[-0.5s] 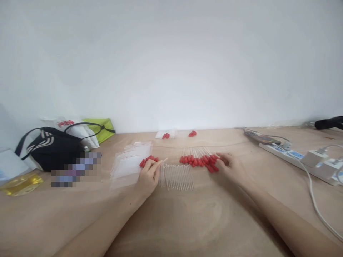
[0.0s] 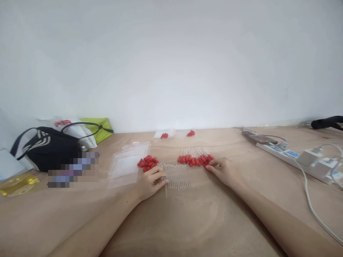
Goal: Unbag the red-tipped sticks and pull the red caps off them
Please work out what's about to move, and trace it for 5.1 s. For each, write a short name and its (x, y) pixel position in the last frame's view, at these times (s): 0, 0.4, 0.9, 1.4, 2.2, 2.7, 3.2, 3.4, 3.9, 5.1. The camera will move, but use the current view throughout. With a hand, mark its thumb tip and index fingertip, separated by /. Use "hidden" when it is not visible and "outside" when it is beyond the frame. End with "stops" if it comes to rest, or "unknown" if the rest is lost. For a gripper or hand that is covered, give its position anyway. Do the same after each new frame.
clear glass tube: hidden hidden hidden hidden (177, 180) (178, 185) (179, 187) (179, 187) (181, 187) (163, 179)
red rubber cap: hidden hidden hidden hidden (189, 177) (188, 185) (188, 187) (189, 187) (191, 187) (218, 164)
left hand: (167, 180)/(167, 178) (167, 185)/(168, 178) (169, 202)/(173, 172) (165, 190)/(172, 171) (177, 181)/(178, 180) (178, 183)/(177, 186) (177, 184)/(177, 188) (177, 184)/(177, 188) (177, 185)/(177, 188) (161, 174)/(165, 175)
right hand: (208, 166)/(209, 168) (209, 165)/(210, 167) (209, 162)/(209, 166) (199, 164)/(199, 166) (195, 178)/(189, 175) (189, 186)/(187, 185) (192, 187)/(191, 191) (193, 188)/(193, 193) (193, 189)/(193, 194) (219, 165)/(221, 167)

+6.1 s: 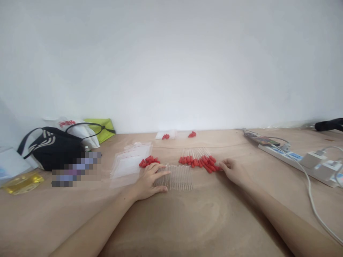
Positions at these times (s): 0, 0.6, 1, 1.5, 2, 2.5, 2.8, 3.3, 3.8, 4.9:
clear glass tube: hidden hidden (186, 165) (180, 184) (180, 185) (172, 178) (172, 166) (172, 176) hidden hidden
red rubber cap: hidden hidden (199, 169) (191, 181) (191, 184) (208, 183) (207, 166) (205, 172) (205, 172) hidden
left hand: (167, 190)/(171, 174) (168, 191)/(171, 169) (170, 180)/(170, 163) (178, 182)/(183, 180) (179, 183)/(180, 185) (170, 180)/(173, 183) (166, 173)/(173, 166) (172, 175)/(177, 173) (178, 190)/(179, 181) (176, 175)/(179, 163)
right hand: (220, 164)/(220, 168) (211, 157)/(214, 161) (203, 171)/(203, 172) (197, 182)/(194, 182) (192, 185)/(191, 185) (201, 182)/(201, 186) (210, 167)/(204, 163) (206, 172)/(207, 174) (205, 172)/(208, 174) (205, 173)/(200, 171)

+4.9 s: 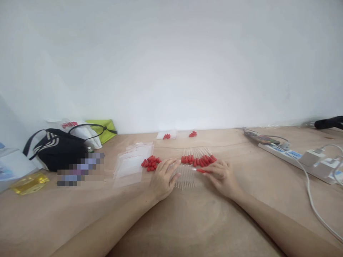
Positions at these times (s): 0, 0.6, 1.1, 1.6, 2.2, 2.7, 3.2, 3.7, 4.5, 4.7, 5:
clear glass tube: (189, 168) (186, 176) (187, 182) (187, 184) (175, 164) (178, 177) hidden hidden hidden hidden hidden
red rubber cap: (202, 171) (197, 178) (196, 182) (196, 185) (222, 158) (219, 165) (217, 167) hidden hidden hidden hidden
clear glass tube: hidden hidden hidden hidden hidden hidden hidden hidden (188, 171) (185, 179) (185, 181)
left hand: (178, 174)/(181, 162) (184, 179)/(182, 177) (185, 182)/(185, 182) (183, 182)/(183, 184) (172, 168)/(177, 159) (179, 178)/(181, 177) (184, 189)/(182, 176) (185, 189)/(176, 177) (181, 177)/(183, 165) (184, 179)/(187, 176) (184, 180)/(184, 181)
right hand: (206, 172)/(201, 170) (202, 179)/(198, 178) (195, 184)/(194, 182) (198, 186)/(197, 187) (222, 160)/(223, 159) (220, 164)/(222, 167) (218, 164)/(219, 169) (212, 160)/(217, 165) (204, 176)/(206, 179) (201, 183)/(201, 184) (196, 185)/(195, 179)

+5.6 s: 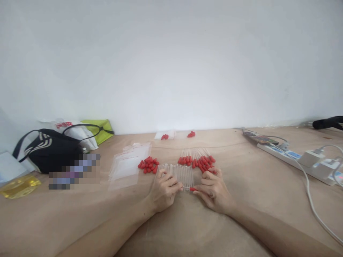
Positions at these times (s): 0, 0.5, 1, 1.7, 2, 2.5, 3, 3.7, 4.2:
clear glass tube: (184, 188) (178, 183) (170, 167) (176, 179) hidden hidden hidden hidden hidden
red rubber cap: (193, 189) (202, 186) (223, 162) (218, 167) (217, 168) hidden hidden hidden hidden
clear glass tube: hidden hidden hidden hidden hidden hidden (208, 149) (182, 182) (182, 185)
red rubber cap: hidden hidden hidden hidden hidden hidden (213, 158) (193, 182) (191, 186)
left hand: (182, 186)/(181, 188) (171, 181)/(174, 184) (167, 170)/(173, 165) (177, 183)/(179, 177) (179, 187)/(179, 176) (180, 191)/(179, 176) (179, 188)/(179, 171) (182, 182)/(183, 182) (179, 184)/(178, 187)
right hand: (195, 191)/(194, 193) (204, 187)/(201, 190) (224, 164)/(226, 163) (218, 165)/(219, 169) (219, 165)/(220, 170) (210, 157)/(216, 162) (211, 154)/(213, 161) (192, 184)/(189, 179) (194, 188)/(192, 189)

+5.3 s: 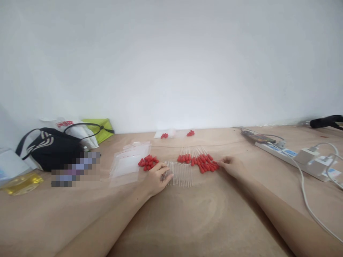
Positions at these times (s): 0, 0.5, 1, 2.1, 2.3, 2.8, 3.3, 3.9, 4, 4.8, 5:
clear glass tube: hidden hidden hidden (181, 183) (181, 185) (163, 165) (160, 165) (162, 172) hidden hidden hidden
red rubber cap: hidden hidden hidden (190, 183) (190, 184) (201, 166) (216, 156) (214, 161) stops
clear glass tube: hidden hidden hidden hidden hidden hidden hidden hidden hidden (198, 152) (186, 175)
red rubber cap: hidden hidden hidden hidden hidden hidden hidden hidden hidden (205, 161) (198, 177)
left hand: (171, 174)/(172, 171) (171, 192)/(173, 168) (170, 187)/(172, 167) (180, 183)/(178, 185) (179, 183)/(177, 185) (162, 168)/(165, 168) (157, 169)/(163, 165) (164, 172)/(165, 168) (166, 173)/(166, 169) (165, 169)/(165, 158) (174, 177)/(178, 166)
right hand: (218, 163)/(220, 166) (219, 162)/(220, 167) (210, 155)/(215, 161) (193, 183)/(191, 182) (194, 184)/(192, 185) (205, 170)/(201, 170) (217, 157)/(219, 159) (212, 156)/(215, 159) (209, 155)/(213, 159) (206, 157)/(204, 160) (197, 179)/(199, 181)

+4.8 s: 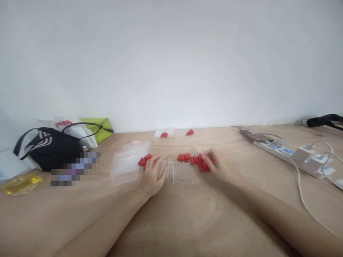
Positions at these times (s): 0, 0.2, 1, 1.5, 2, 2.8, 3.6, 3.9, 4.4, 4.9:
clear glass tube: (197, 151) (185, 174) (183, 184) (159, 160) (159, 165) (161, 171) hidden hidden hidden hidden
red rubber cap: (204, 160) (198, 176) (192, 185) (208, 160) (211, 151) (212, 157) stops
clear glass tube: hidden hidden hidden hidden hidden hidden (203, 144) (186, 170) (181, 182) (183, 186)
red rubber cap: hidden hidden hidden hidden hidden hidden (208, 152) (199, 171) (188, 183) (190, 186)
left hand: (165, 168)/(165, 157) (174, 176)/(178, 165) (182, 182)/(182, 185) (157, 163)/(162, 160) (159, 169)/(162, 165) (162, 168)/(163, 165) (162, 168)/(163, 165) (169, 172)/(169, 158) (180, 181)/(181, 183) (175, 182)/(177, 186)
right hand: (205, 156)/(204, 159) (197, 177)/(198, 179) (191, 185)/(194, 187) (211, 163)/(207, 159) (212, 152)/(214, 153) (212, 155)/(212, 158) (205, 148)/(207, 154) (198, 170)/(197, 172) (189, 182)/(188, 180) (194, 184)/(193, 187)

